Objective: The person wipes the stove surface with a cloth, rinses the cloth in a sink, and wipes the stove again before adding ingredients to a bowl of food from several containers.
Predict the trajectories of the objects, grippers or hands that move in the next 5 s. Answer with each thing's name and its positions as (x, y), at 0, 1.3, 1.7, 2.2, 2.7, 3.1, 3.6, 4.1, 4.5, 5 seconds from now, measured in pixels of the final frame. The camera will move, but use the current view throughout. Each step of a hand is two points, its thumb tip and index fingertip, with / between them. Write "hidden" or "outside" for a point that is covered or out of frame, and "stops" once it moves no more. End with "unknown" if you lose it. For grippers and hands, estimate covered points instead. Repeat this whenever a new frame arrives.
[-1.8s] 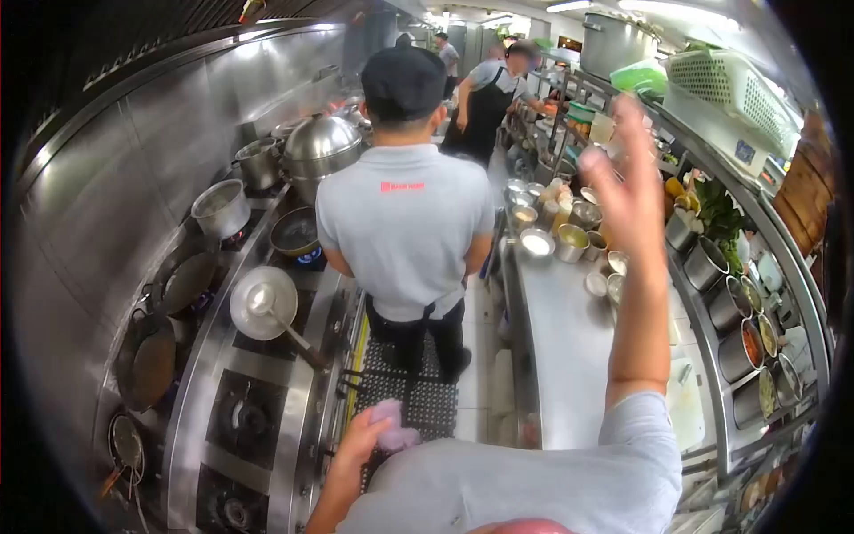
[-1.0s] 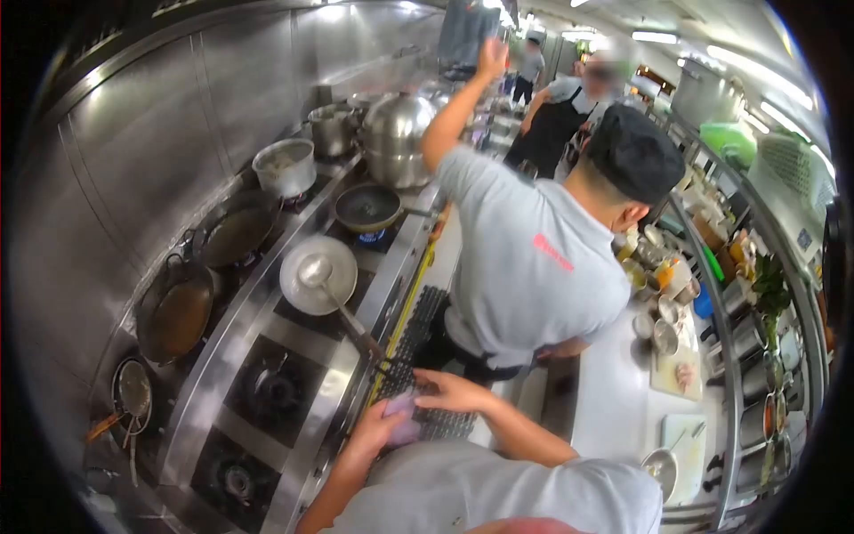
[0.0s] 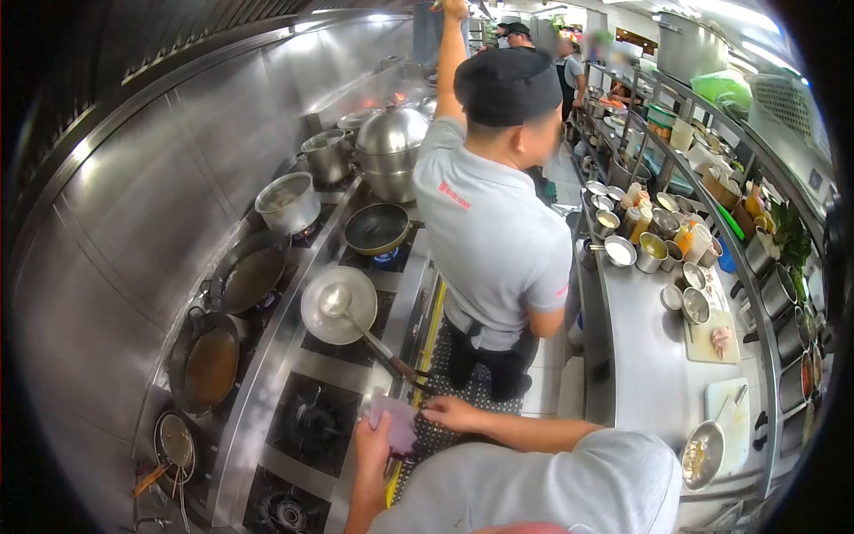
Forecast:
purple cloth: (395, 422) (400, 392) (404, 405) (411, 409) (423, 332) (409, 274) (411, 250) (391, 312) (352, 276) (276, 375)
silver wok with ladle: (339, 304) (339, 304) (339, 304) (339, 304) (339, 304) (339, 304) (339, 304) (337, 309) (305, 353) (259, 396)
left hand: (387, 414)/(387, 409) (306, 447)/(337, 432) (378, 400)/(387, 389) (389, 397)/(392, 392) (383, 427)/(383, 431) (392, 391)/(396, 396) (396, 357)/(386, 361) (380, 362)/(382, 367) (358, 422)/(364, 429) (349, 454)/(356, 464)
right hand: (424, 416)/(428, 410) (422, 368)/(391, 382) (401, 384)/(385, 391) (417, 389)/(400, 397) (438, 302)/(417, 318) (407, 284)/(413, 281) (418, 260)/(413, 247) (402, 325)/(387, 316) (353, 287)/(348, 273) (282, 380)/(271, 380)

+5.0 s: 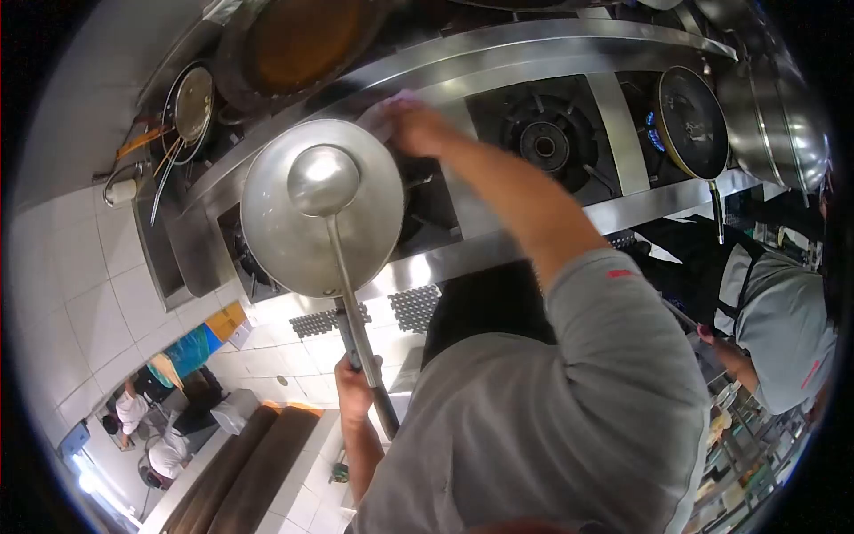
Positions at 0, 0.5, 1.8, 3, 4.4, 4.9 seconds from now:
purple cloth: (394, 113) (361, 126) (587, 52) (366, 71) (485, 243) (473, 188)
silver wok with ladle: (322, 207) (283, 266) (349, 227) (310, 257) (560, 148) (558, 137)
left hand: (375, 358)/(372, 362) (361, 385)/(363, 385) (388, 380)/(389, 381) (369, 394)/(388, 385) (536, 295)/(533, 269) (269, 343)/(280, 333)
right hand: (395, 130)/(381, 113) (362, 147)/(358, 129) (571, 34)/(556, 34) (377, 98)/(360, 84) (481, 275)/(480, 248) (449, 204)/(470, 187)

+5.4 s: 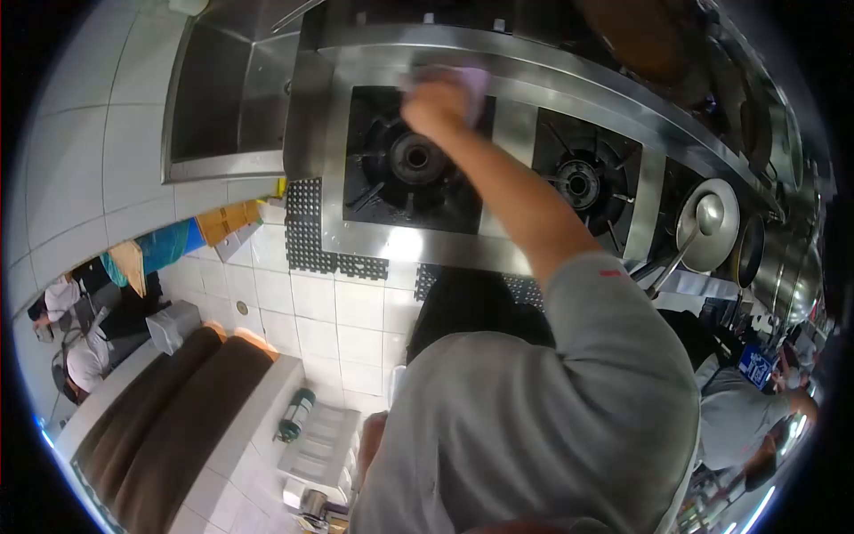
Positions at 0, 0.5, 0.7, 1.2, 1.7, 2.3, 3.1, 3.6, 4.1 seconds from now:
purple cloth: (454, 88) (344, 221) (423, 264) (528, 148) (509, 243) (450, 256) (506, 133) (358, 51) (699, 145)
left hand: (386, 417)/(389, 417) (381, 386)/(382, 385) (350, 381)/(353, 378) (345, 375)/(347, 374) (337, 343)/(336, 342) (289, 311)/(293, 311) (243, 325)/(246, 324) (232, 294)/(236, 293) (267, 326)/(266, 322)
right hand: (413, 103)/(426, 107) (341, 254)/(340, 245) (431, 293)/(416, 277) (538, 117)/(547, 108) (497, 266)/(495, 242) (422, 270)/(426, 250) (555, 125)/(536, 109) (406, 25)/(403, 27) (696, 130)/(708, 131)

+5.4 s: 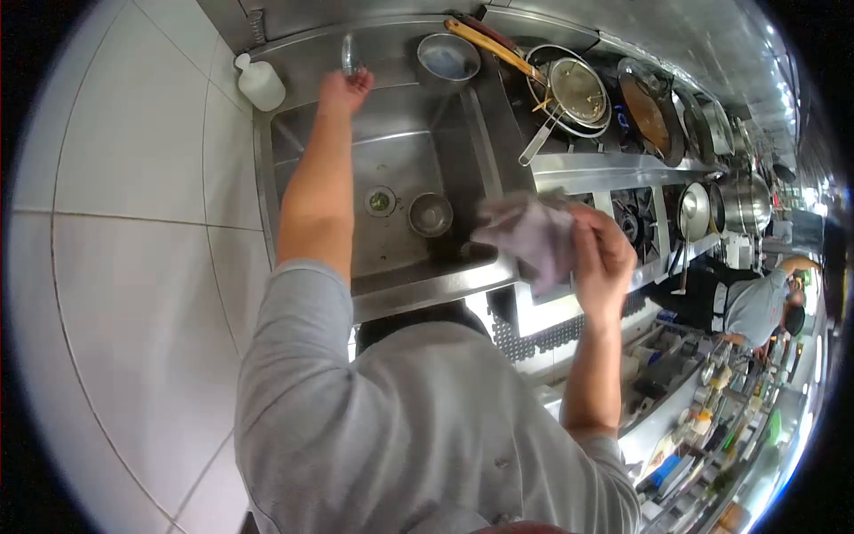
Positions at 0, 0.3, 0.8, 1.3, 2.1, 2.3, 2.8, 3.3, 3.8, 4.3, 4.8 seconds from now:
purple cloth: (531, 238) (395, 174) (342, 111) (366, 126) (327, 110) (355, 111) (277, 130) (250, 108) (276, 130) (344, 144) (388, 145)
left hand: (347, 71)/(360, 71) (369, 92)/(382, 101) (342, 87)/(351, 93) (349, 79)/(348, 85) (356, 108)/(360, 104) (380, 114)/(387, 105) (299, 111)/(297, 107) (260, 77)/(256, 71) (264, 104)/(282, 104) (365, 118)/(367, 120) (395, 142)/(417, 135)
right hand: (582, 225)/(573, 212) (428, 129)/(417, 126) (354, 82)/(364, 76) (379, 99)/(393, 95) (315, 114)/(312, 113) (333, 152)/(322, 148) (253, 73)/(249, 70) (242, 65)/(241, 63) (347, 93)/(343, 102) (373, 131)/(378, 133) (346, 182)/(363, 177)

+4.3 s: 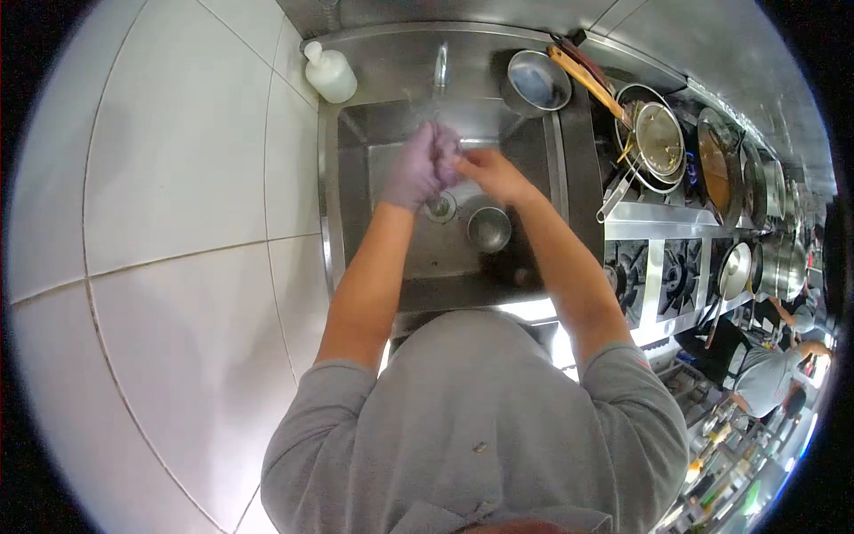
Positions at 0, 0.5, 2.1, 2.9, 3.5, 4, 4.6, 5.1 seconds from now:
purple cloth: (423, 164) (478, 189) (493, 234) (460, 247) (472, 236) (499, 214) (503, 228) (471, 199)
left hand: (451, 142)/(451, 142) (487, 187)/(510, 184) (457, 214)/(478, 217) (465, 200)/(486, 210) (477, 193)/(494, 206) (450, 203)/(452, 196) (477, 195)/(500, 205) (476, 188)/(490, 183)
right hand: (457, 158)/(460, 156) (430, 223)/(446, 216) (517, 178)/(501, 176) (454, 205)/(462, 205) (485, 196)/(493, 195) (544, 202)/(534, 201) (442, 218)/(450, 218) (470, 209)/(470, 193)

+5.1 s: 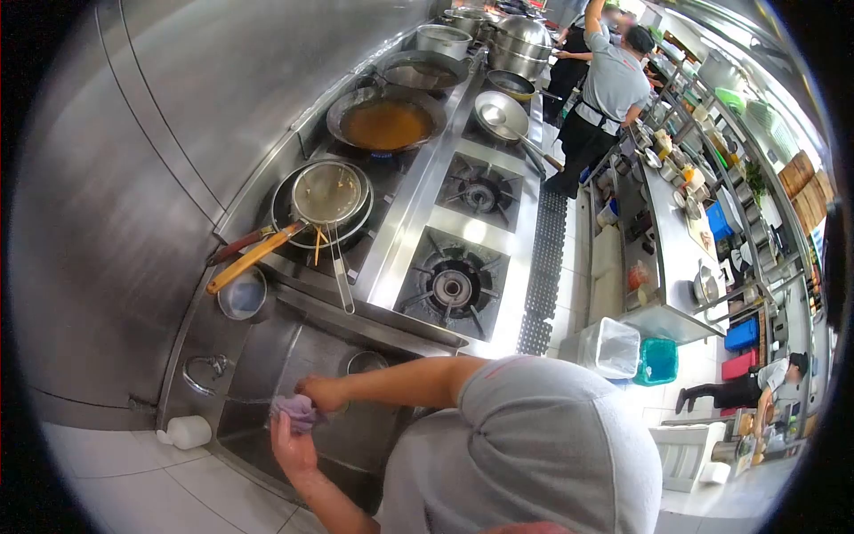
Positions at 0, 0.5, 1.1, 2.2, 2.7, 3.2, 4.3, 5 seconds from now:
purple cloth: (296, 411) (298, 395) (311, 420) (268, 433) (234, 468) (203, 456) (254, 432) (303, 427)
left hand: (275, 417)/(281, 400) (277, 414)/(287, 407) (289, 407)/(298, 398) (264, 426)/(264, 413) (218, 435)/(213, 434) (178, 441)/(174, 436) (252, 401)/(253, 395) (310, 403)/(301, 393)
right hand: (312, 407)/(301, 400) (282, 444)/(282, 438) (284, 419)/(292, 413) (302, 470)/(289, 473) (193, 454)/(190, 452) (162, 440)/(160, 439) (250, 381)/(248, 385) (270, 414)/(277, 410)

